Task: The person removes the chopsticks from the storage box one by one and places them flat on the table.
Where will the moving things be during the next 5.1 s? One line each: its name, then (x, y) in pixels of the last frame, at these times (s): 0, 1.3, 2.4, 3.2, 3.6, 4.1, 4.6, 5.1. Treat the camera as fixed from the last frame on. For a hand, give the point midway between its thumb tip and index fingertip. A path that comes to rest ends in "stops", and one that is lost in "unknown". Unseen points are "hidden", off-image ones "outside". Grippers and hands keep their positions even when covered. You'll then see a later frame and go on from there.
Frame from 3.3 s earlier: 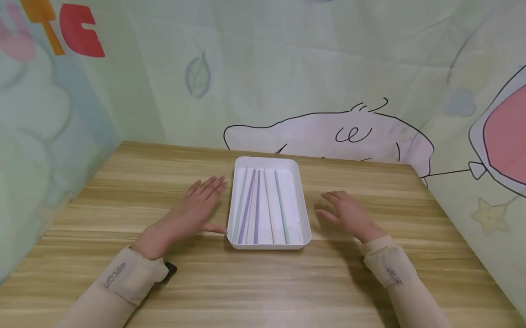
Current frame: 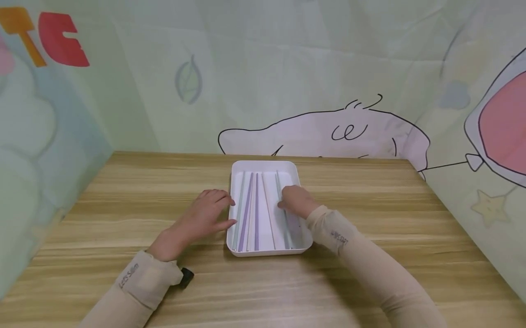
mint green chopstick: (284, 209) (311, 201) (312, 214) stops
right hand: (273, 204) (301, 198) (303, 208) (303, 207) (304, 204) (300, 197) (286, 194) (272, 201)

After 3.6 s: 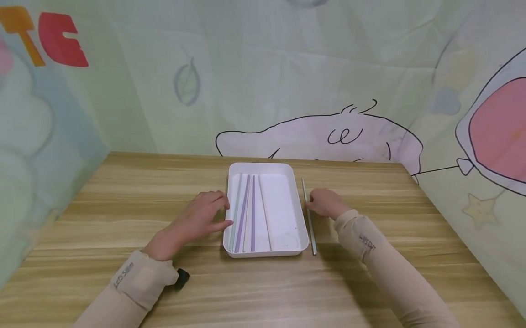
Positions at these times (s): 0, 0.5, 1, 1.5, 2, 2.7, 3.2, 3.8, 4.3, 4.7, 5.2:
cream chopstick: (265, 212) (265, 212) (265, 212) (265, 212) (265, 212) (265, 213) (266, 214) (270, 212) (278, 210) (283, 209) (292, 208)
right hand: (300, 206) (296, 199) (283, 196) (268, 202) (262, 208) (258, 212) (257, 213) (260, 211) (267, 208) (272, 206) (280, 205)

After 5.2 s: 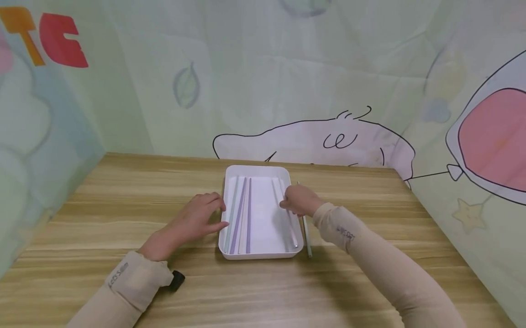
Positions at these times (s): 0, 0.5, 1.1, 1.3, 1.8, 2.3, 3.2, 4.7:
cream chopstick: (288, 210) (295, 208) (302, 209) (305, 211) (308, 214) stops
right hand: (276, 207) (285, 207) (293, 209) (294, 210) (298, 213) (299, 216) (299, 217) (286, 195)

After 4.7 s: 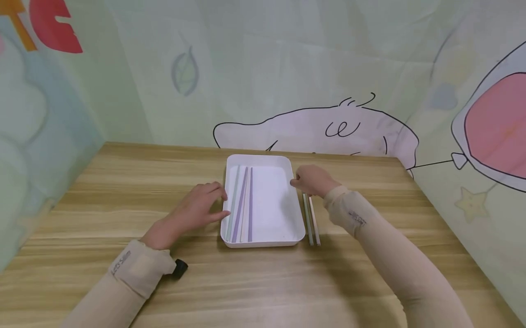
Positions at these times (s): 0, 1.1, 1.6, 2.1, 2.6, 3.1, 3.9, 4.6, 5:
purple chopstick: (251, 203) (251, 203) (251, 203) (250, 205) (251, 205) (253, 203) (264, 200) (279, 196) (288, 196)
right hand: (287, 186) (248, 192) (241, 199) (241, 203) (242, 204) (244, 202) (253, 197) (268, 195) (277, 194)

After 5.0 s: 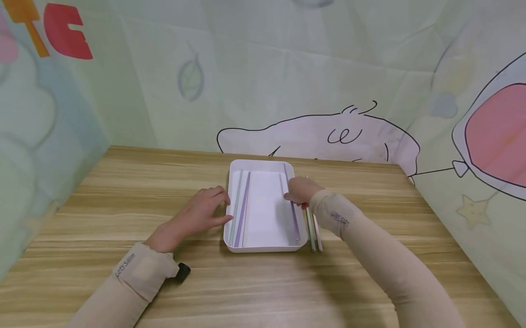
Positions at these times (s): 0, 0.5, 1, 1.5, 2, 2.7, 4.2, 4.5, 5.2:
purple chopstick: (291, 200) (300, 202) (308, 204) (312, 208) (317, 210) stops
right hand: (280, 198) (289, 198) (297, 199) (304, 203) (308, 206) (310, 208) (307, 198) (297, 194) (272, 195)

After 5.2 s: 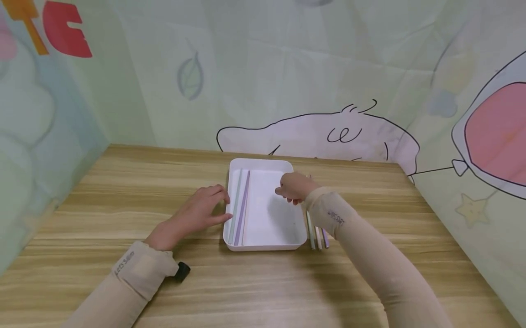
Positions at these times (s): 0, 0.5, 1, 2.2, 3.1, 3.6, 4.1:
cream chopstick: (247, 207) (247, 207) (247, 207) (245, 208) (250, 207) (256, 206) (262, 204)
right hand: (272, 194) (260, 199) (248, 204) (239, 209) (241, 207) (247, 205) (253, 203)

